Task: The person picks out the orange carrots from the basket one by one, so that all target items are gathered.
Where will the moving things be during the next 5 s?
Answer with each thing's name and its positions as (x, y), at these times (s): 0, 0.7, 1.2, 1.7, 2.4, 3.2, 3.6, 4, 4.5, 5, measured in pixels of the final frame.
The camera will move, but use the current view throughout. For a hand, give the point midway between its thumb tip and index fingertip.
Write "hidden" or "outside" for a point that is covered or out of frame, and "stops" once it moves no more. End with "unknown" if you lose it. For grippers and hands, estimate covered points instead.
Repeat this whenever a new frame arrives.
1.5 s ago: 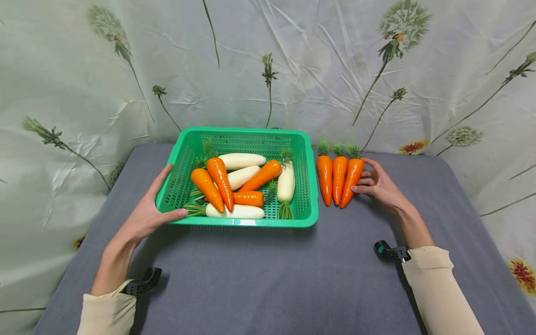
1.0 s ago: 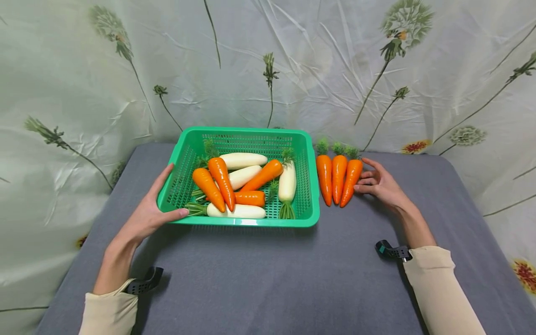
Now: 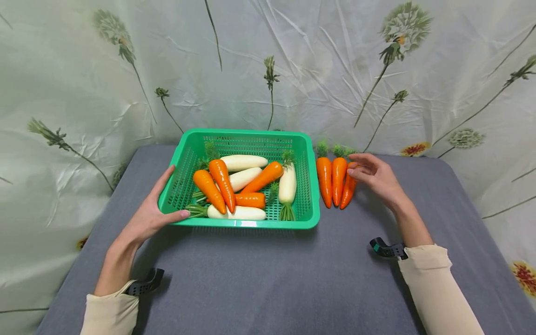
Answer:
right hand: (347, 164) (323, 163) (311, 163) (298, 164) (276, 171) (251, 177) (242, 180) (233, 183) (225, 190) (221, 196)

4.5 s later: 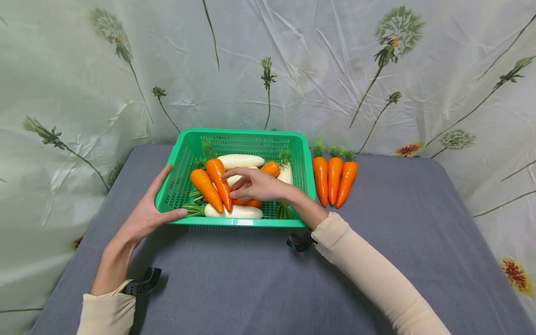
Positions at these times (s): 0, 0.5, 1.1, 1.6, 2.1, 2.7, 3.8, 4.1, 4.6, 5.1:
orange carrot: (219, 181) (219, 182) (223, 181) (232, 168) (252, 157) (273, 148) (307, 145) (314, 148) (330, 151) (343, 157)
right hand: (222, 189) (218, 195) (220, 197) (228, 184) (248, 170) (269, 159) (303, 155) (311, 157) (327, 159) (339, 165)

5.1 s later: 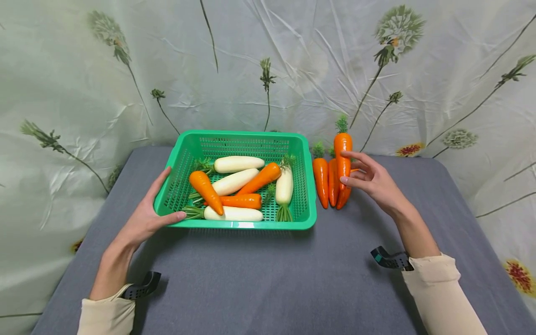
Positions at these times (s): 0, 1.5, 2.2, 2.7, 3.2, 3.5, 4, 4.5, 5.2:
orange carrot: (343, 158) (364, 178) (361, 184) (361, 184) (368, 190) stops
right hand: (339, 166) (357, 184) (356, 188) (355, 188) (358, 184) (359, 178) (343, 169) (322, 164) (299, 161)

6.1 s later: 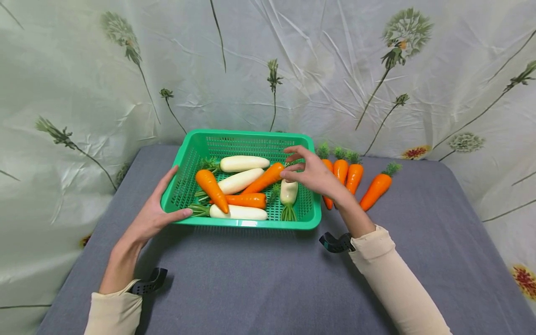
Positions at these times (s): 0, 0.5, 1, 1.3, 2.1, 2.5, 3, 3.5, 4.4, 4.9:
orange carrot: (266, 178) (266, 178) (267, 176) (265, 177) (257, 180) (256, 182) (261, 177) (273, 168) (306, 160) (326, 159)
right hand: (279, 162) (273, 164) (268, 164) (265, 167) (259, 176) (259, 178) (263, 172) (281, 158) (321, 149) (342, 148)

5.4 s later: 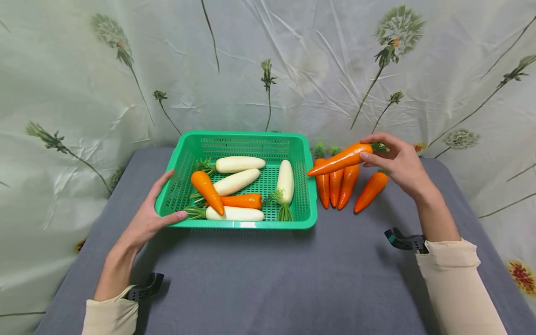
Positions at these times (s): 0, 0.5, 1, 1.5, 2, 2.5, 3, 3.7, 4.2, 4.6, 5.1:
orange carrot: (343, 159) (367, 166) (372, 176) (370, 185) (367, 181) (358, 185) stops
right hand: (360, 149) (382, 156) (386, 165) (378, 170) (374, 166) (378, 164) (380, 161) (356, 157) (343, 156) (334, 157) (318, 164)

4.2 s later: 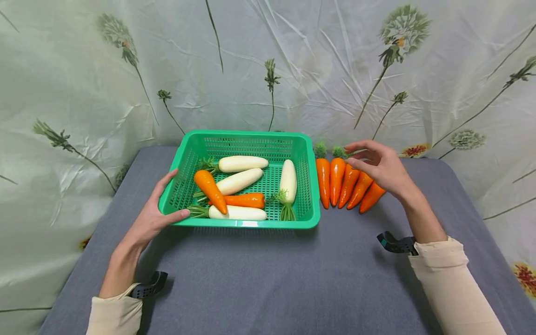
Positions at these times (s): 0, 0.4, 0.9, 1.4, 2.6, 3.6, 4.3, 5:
orange carrot: (244, 201) (244, 201) (244, 201) (244, 201) (244, 201) (240, 199) (245, 190) (262, 173)
right hand: (346, 156) (337, 157) (322, 163) (302, 171) (257, 187) (249, 196) (255, 187) (266, 165)

